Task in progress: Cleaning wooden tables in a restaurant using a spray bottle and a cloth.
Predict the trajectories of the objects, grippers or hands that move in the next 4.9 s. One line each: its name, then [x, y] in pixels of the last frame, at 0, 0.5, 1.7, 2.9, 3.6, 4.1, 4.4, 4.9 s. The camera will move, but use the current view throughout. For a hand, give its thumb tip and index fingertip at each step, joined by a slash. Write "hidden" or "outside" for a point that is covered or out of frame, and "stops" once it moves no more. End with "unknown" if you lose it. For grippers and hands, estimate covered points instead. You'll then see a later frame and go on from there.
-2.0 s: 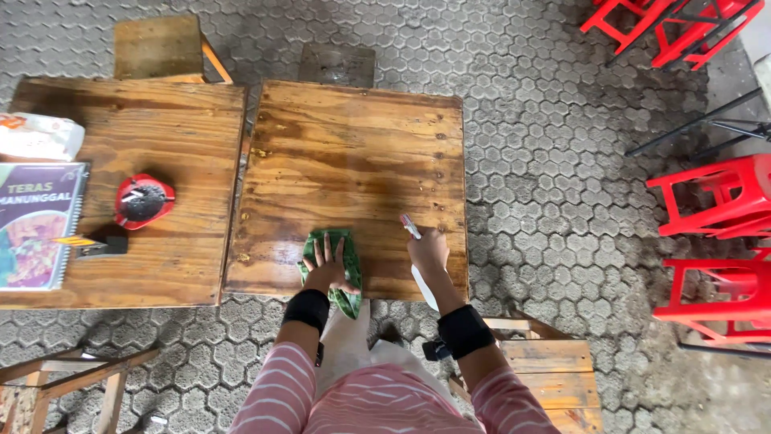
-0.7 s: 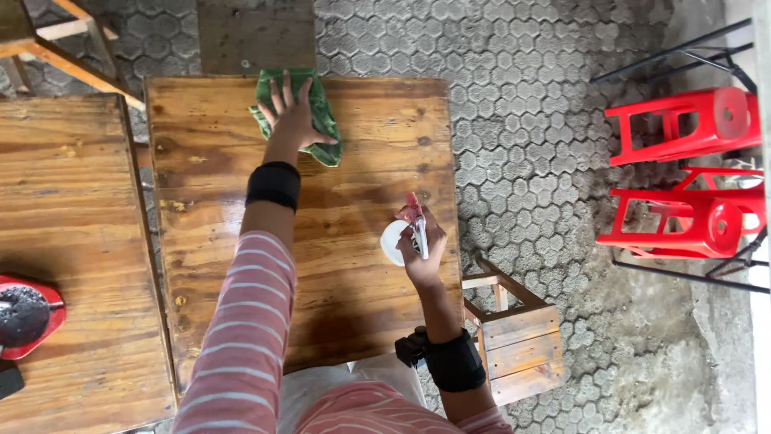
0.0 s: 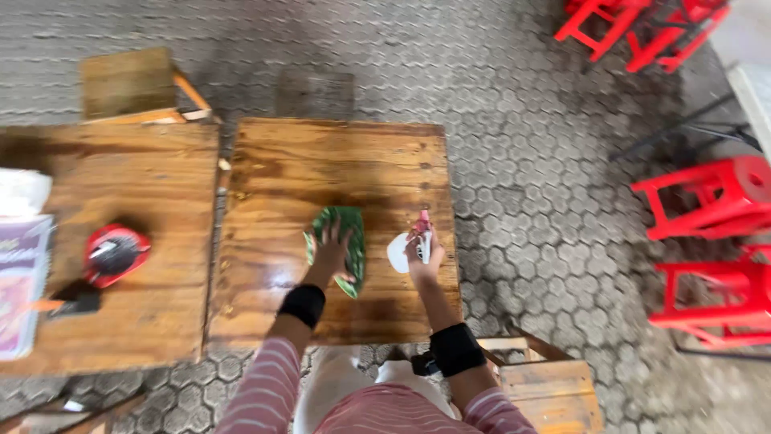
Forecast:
green cloth: [337, 244] [351, 325] [336, 198] [374, 210] [395, 317] [396, 319] [393, 299] [384, 209]
white spray bottle with pink nozzle: [411, 247] [428, 288] [415, 237] [435, 248] [468, 320] [484, 340] [470, 305] [458, 270]
left hand: [351, 283]/[352, 227] [367, 327]/[348, 284] [370, 203]/[327, 193] [383, 257]/[387, 206] [398, 323]/[390, 277] [401, 325]/[384, 276] [400, 316]/[383, 263] [407, 243]/[379, 200]
right hand: [410, 236]/[415, 223] [426, 281]/[428, 270] [414, 235]/[418, 223] [432, 244]/[439, 229] [465, 300]/[467, 279] [475, 321]/[468, 309] [463, 283]/[459, 280] [453, 251]/[450, 251]

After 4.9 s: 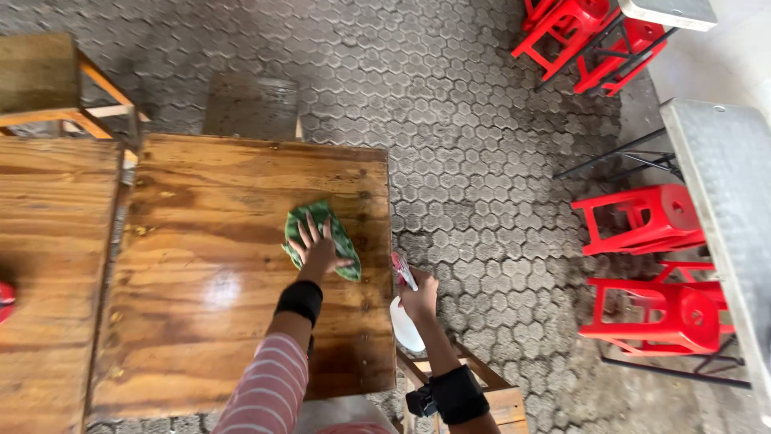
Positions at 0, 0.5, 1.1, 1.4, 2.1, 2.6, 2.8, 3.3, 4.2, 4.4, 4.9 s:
green cloth: [320, 237] [319, 171] [326, 200] [337, 274] [347, 414] [347, 414] [349, 359] [349, 296] [375, 162] [377, 181] [372, 295]
white spray bottle with pink nozzle: [406, 305] [409, 308] [412, 319] [415, 340] [337, 368] [278, 327] [268, 325] [264, 299] [269, 260] [264, 256] [250, 265]
left hand: [355, 266]/[326, 216] [355, 210]/[333, 161] [350, 246]/[345, 190] [353, 307]/[356, 248] [359, 393]/[338, 339] [303, 327]/[287, 304] [289, 328]/[273, 300] [286, 302]/[276, 280] [250, 239]/[266, 243] [243, 234]/[259, 233] [272, 267]/[260, 252]
right hand: [402, 282]/[398, 282] [405, 295]/[402, 285] [408, 304]/[405, 297] [412, 328]/[406, 314] [319, 405]/[325, 371] [283, 386]/[285, 342] [312, 333]/[327, 292] [315, 298]/[336, 263] [354, 178]/[375, 158] [361, 193]/[382, 176] [364, 296]/[385, 279]

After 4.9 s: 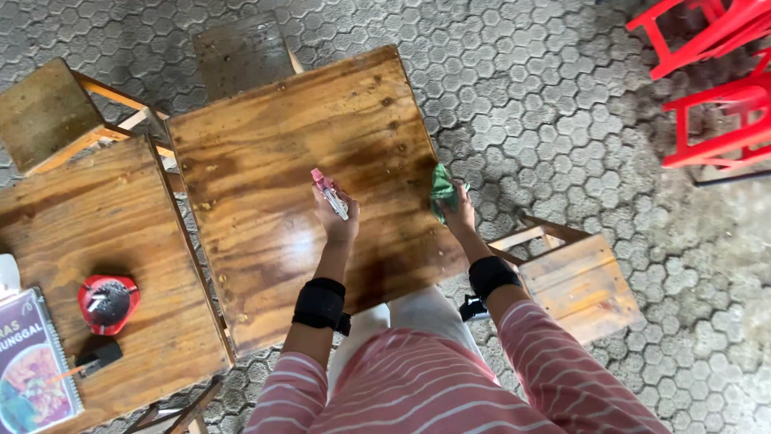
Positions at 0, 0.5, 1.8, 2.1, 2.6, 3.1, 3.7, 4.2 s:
green cloth: [445, 193] [468, 249] [437, 219] [417, 157] [392, 83] [392, 105] [445, 244] [453, 279]
white spray bottle with pink nozzle: [331, 199] [336, 226] [352, 225] [355, 215] [355, 224] [348, 220] [359, 241] [363, 292]
left hand: [349, 195]/[335, 185] [354, 227]/[337, 211] [371, 224]/[351, 201] [351, 200]/[349, 197] [364, 219]/[350, 206] [358, 210]/[343, 202] [377, 237]/[360, 224] [382, 292]/[374, 272]
right hand: [437, 201]/[452, 179] [459, 248]/[478, 224] [409, 238]/[438, 184] [391, 180]/[420, 130] [378, 109]/[386, 69] [389, 137]/[368, 107] [434, 261]/[414, 227] [444, 281]/[425, 258]

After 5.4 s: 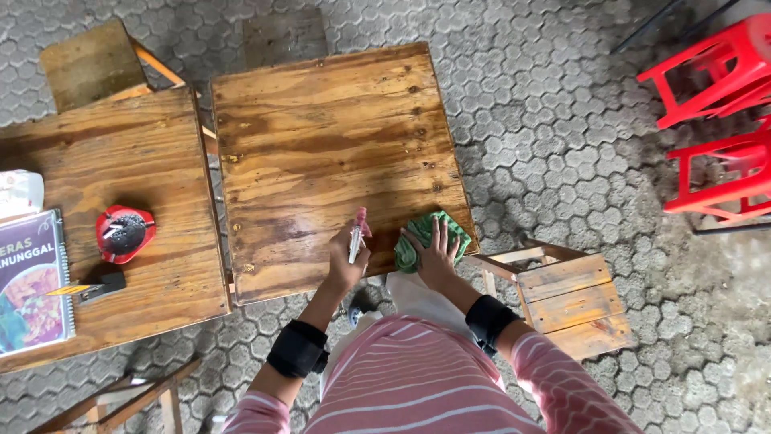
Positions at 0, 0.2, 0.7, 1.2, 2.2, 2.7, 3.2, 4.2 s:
green cloth: [431, 241] [424, 229] [400, 151] [390, 129] [405, 245] [405, 251] [397, 218] [378, 150]
white spray bottle with pink nozzle: [355, 240] [348, 235] [355, 231] [352, 232] [326, 259] [318, 274] [329, 251] [323, 226]
left hand: [364, 248]/[367, 233] [363, 238]/[360, 221] [361, 227]/[358, 214] [356, 227]/[352, 213] [339, 258]/[329, 240] [332, 275]/[323, 259] [339, 255]/[329, 237] [331, 224]/[321, 209]
right hand: [417, 259]/[403, 229] [409, 248]/[395, 214] [377, 169]/[377, 131] [369, 144]/[368, 114] [385, 271]/[384, 238] [375, 267]/[378, 233] [367, 229]/[374, 197] [350, 164]/[353, 133]

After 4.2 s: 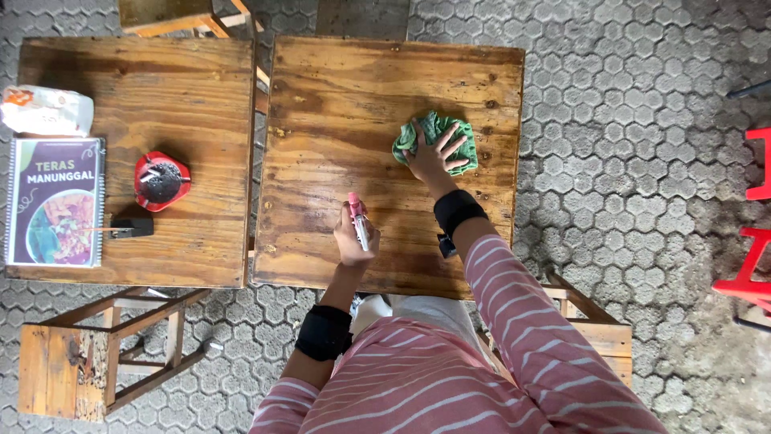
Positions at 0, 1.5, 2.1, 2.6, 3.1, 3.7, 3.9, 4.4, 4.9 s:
green cloth: [436, 143] [443, 245] [455, 226] [465, 154] [468, 96] [471, 97] [470, 119] [466, 198] [452, 249]
white spray bottle with pink nozzle: [359, 224] [383, 267] [387, 233] [382, 218] [389, 190] [382, 197] [382, 206] [380, 216] [360, 249]
left hand: [367, 224]/[361, 206] [396, 269]/[395, 255] [396, 237]/[396, 223] [391, 209]/[388, 196] [391, 181]/[390, 169] [385, 189]/[384, 178] [388, 202]/[385, 188] [392, 217]/[388, 202] [374, 253]/[368, 236]
right hand: [401, 151]/[415, 118] [412, 274]/[413, 240] [421, 254]/[425, 207] [425, 178]/[441, 132] [427, 116]/[447, 72] [431, 119]/[449, 77] [431, 145]/[447, 102] [430, 224]/[441, 182] [419, 275]/[430, 234]

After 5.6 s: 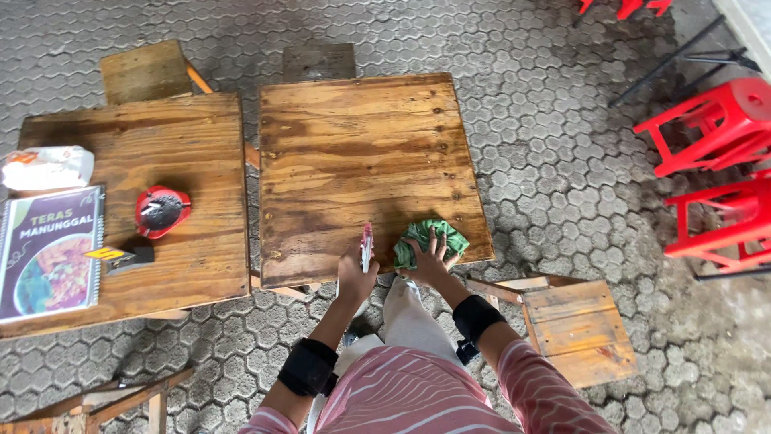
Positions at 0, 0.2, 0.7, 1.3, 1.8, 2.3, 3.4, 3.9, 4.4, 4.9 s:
green cloth: [430, 245] [429, 248] [422, 240] [391, 166] [378, 126] [380, 138] [404, 255] [403, 262] [402, 259] [391, 210]
white spray bottle with pink nozzle: [361, 258] [360, 282] [362, 250] [360, 216] [360, 198] [358, 199] [346, 264] [326, 288] [339, 282] [338, 226]
left hand: [373, 260]/[369, 245] [371, 257]/[369, 253] [369, 222]/[368, 221] [361, 203]/[357, 188] [370, 202]/[360, 183] [367, 205]/[357, 184] [353, 267]/[348, 244] [332, 275]/[331, 266] [348, 254]/[344, 253] [341, 216]/[339, 207]
right hand: [396, 275]/[404, 239] [394, 275]/[402, 239] [392, 264]/[393, 230] [361, 186]/[365, 159] [350, 142]/[354, 118] [359, 159]/[360, 139] [384, 284]/[374, 252] [383, 291]/[375, 259] [377, 288]/[373, 256] [366, 232]/[364, 203]

